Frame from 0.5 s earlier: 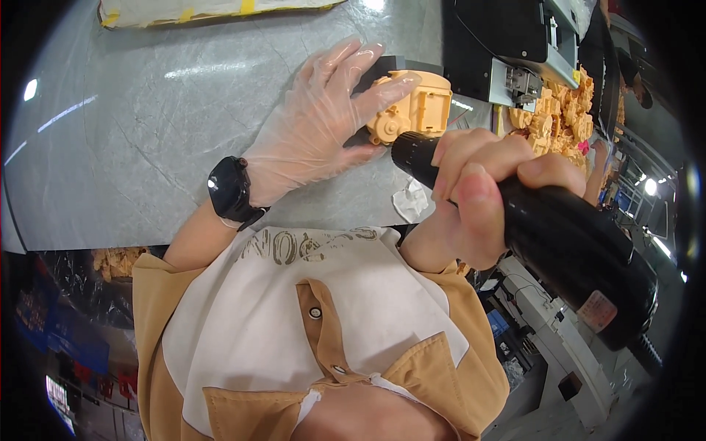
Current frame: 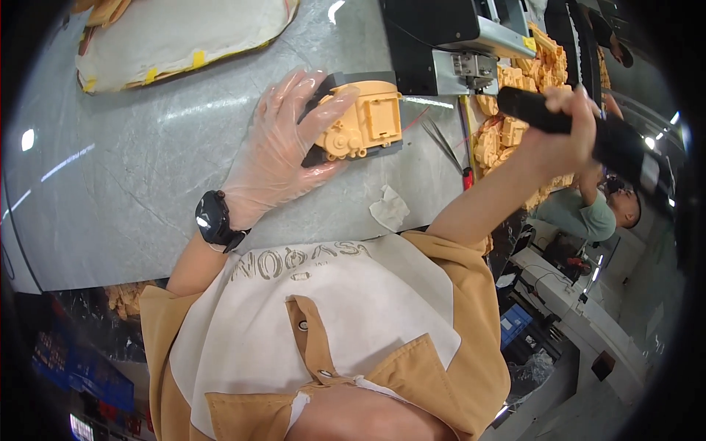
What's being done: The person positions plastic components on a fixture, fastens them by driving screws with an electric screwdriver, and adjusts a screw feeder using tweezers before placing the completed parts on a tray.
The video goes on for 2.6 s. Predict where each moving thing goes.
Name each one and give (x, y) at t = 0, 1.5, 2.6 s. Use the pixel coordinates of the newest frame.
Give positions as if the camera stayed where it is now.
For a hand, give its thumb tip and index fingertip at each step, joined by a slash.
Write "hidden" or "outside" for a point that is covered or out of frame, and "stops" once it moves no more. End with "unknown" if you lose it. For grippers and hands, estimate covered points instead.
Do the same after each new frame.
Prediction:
black electric screwdriver: (590, 135) (507, 157) (497, 91)
left hand: (337, 159)/(354, 98) (337, 146)/(346, 126) (350, 157)/(326, 79)
right hand: (577, 96)/(603, 94) (522, 143)/(575, 82) (434, 33)/(491, 17)

